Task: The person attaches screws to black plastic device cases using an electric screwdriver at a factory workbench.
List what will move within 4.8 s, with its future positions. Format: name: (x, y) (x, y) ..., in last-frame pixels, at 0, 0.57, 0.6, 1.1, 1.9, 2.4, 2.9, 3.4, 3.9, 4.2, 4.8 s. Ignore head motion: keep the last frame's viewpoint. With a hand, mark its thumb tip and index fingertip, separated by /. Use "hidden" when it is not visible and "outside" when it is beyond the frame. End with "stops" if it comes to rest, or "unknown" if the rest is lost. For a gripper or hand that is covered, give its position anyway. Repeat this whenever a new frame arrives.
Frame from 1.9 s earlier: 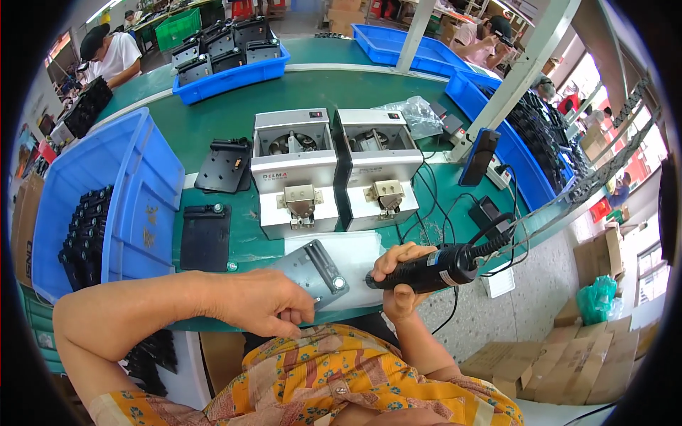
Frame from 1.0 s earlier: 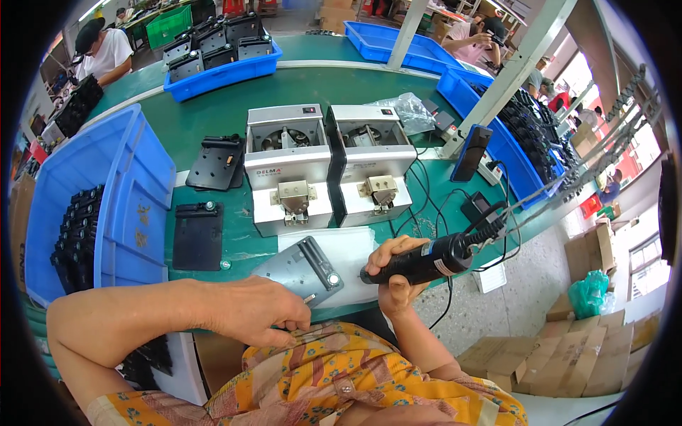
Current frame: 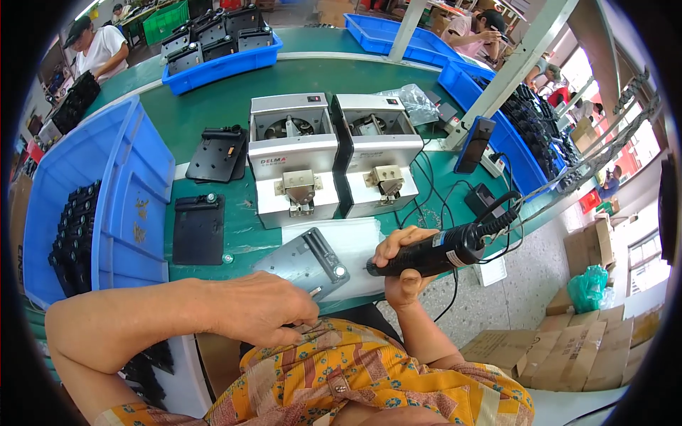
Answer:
black electric screwdriver: (435, 252) (434, 250) (433, 249) (434, 249) (425, 242) (412, 243) (419, 244) (424, 247) (423, 247) (425, 247) (422, 240)
left hand: (296, 336)/(294, 326) (296, 343)/(298, 331) (296, 343)/(298, 331) (296, 344)/(303, 329) (293, 351)/(303, 336) (290, 350)/(299, 334) (290, 348)/(299, 333) (290, 352)/(298, 336) (290, 348)/(297, 334) (302, 338)/(340, 271) (298, 224)/(299, 193)
right hand: (403, 275)/(407, 237) (405, 271)/(407, 234) (404, 270)/(406, 233) (405, 270)/(408, 234) (383, 262)/(395, 232) (366, 263)/(383, 235) (370, 265)/(386, 235) (371, 269)/(389, 236) (373, 272)/(389, 236) (375, 269)/(390, 236) (370, 261)/(388, 231)

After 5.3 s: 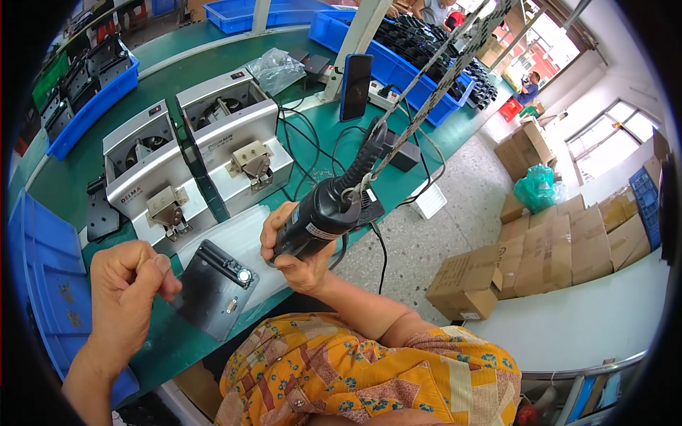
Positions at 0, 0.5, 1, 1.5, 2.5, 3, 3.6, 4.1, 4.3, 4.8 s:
black electric screwdriver: (315, 220) (316, 218) (322, 219) (309, 222) (303, 220) (276, 219) (340, 207) (407, 165) (400, 189) (310, 228)
black plastic device case: (214, 290) (214, 290) (214, 290) (214, 290) (217, 288) (215, 298) (237, 284) (224, 282) (218, 271) (217, 282)
left hand: (169, 269)/(164, 281) (198, 295)/(201, 276) (208, 312)/(212, 296) (175, 312)/(171, 301) (226, 330)/(183, 274) (217, 340)/(181, 277) (232, 323)/(213, 261) (223, 322)/(194, 258) (215, 311)/(191, 250) (215, 311)/(196, 256)
right hand: (265, 268)/(276, 220) (266, 266)/(276, 220) (280, 256)/(282, 216) (311, 250)/(289, 197) (262, 270)/(271, 226) (248, 276)/(261, 203) (305, 250)/(304, 198) (447, 142)/(405, 114) (477, 188)/(414, 132) (382, 244)/(296, 200)

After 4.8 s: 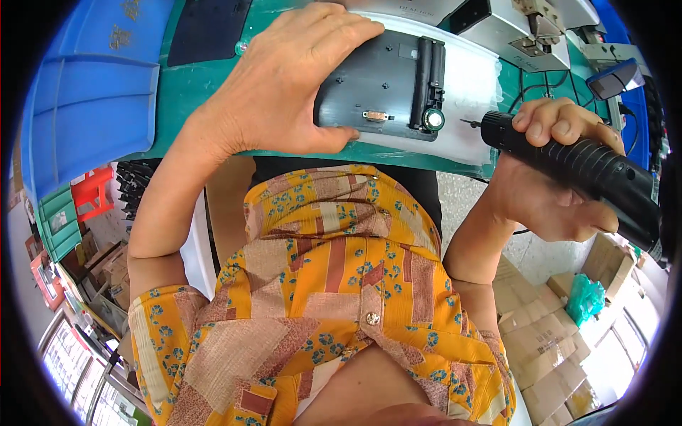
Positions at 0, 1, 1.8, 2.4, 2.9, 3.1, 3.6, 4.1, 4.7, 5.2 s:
black electric screwdriver: (581, 166) (564, 151) (581, 171) (594, 63) hidden hidden hidden hidden (591, 64) (585, 131)
black plastic device case: (380, 85) (370, 70) (378, 75) (381, 78) (390, 82) stops
left hand: (343, 115)/(394, 34) (400, 115)/(421, 113) (399, 150)/(428, 129) (409, 151)/(431, 133) (414, 160)/(437, 134) (415, 159)/(437, 136) (415, 159)/(436, 133) (418, 156)/(441, 133) (411, 151)/(436, 133) (409, 145)/(435, 130)
right hand: (604, 263)/(612, 138) (597, 235)/(595, 126) (596, 257)/(604, 137) unknown

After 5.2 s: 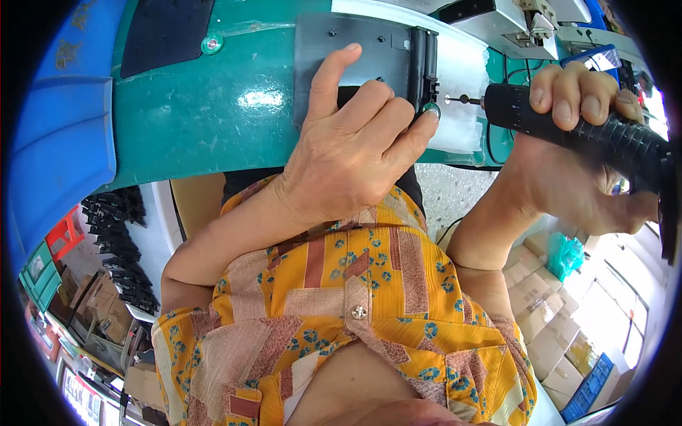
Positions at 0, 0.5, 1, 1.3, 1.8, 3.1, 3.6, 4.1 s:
black electric screwdriver: (584, 128) (570, 126) (573, 125) (574, 125) (564, 126) hidden hidden hidden
left hand: (397, 137)/(426, 120) (396, 138)/(424, 119) (403, 140)/(428, 121) (402, 141)/(429, 122) (401, 145)/(426, 122) (417, 149)/(428, 136) stops
right hand: (642, 265)/(638, 141) (639, 257)/(613, 112) unknown

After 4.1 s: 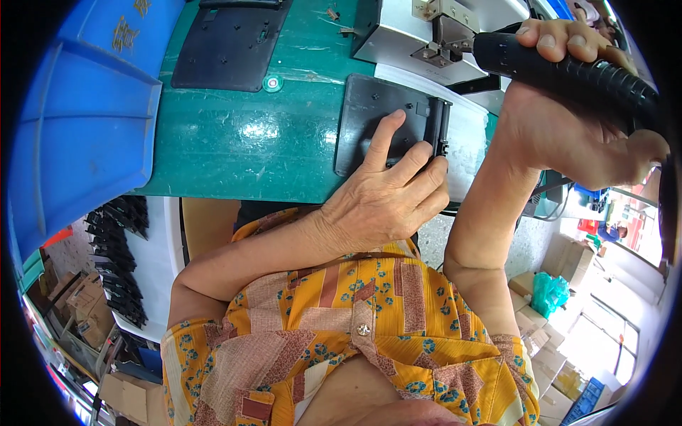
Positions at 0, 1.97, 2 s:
black electric screwdriver: (573, 77) (573, 230) (573, 231)
left hand: (421, 196)/(431, 186) (395, 181)/(424, 170) (396, 180)/(425, 169)
right hand: (658, 205)/(618, 61) (569, 257)/(558, 194) (568, 256)/(557, 194)

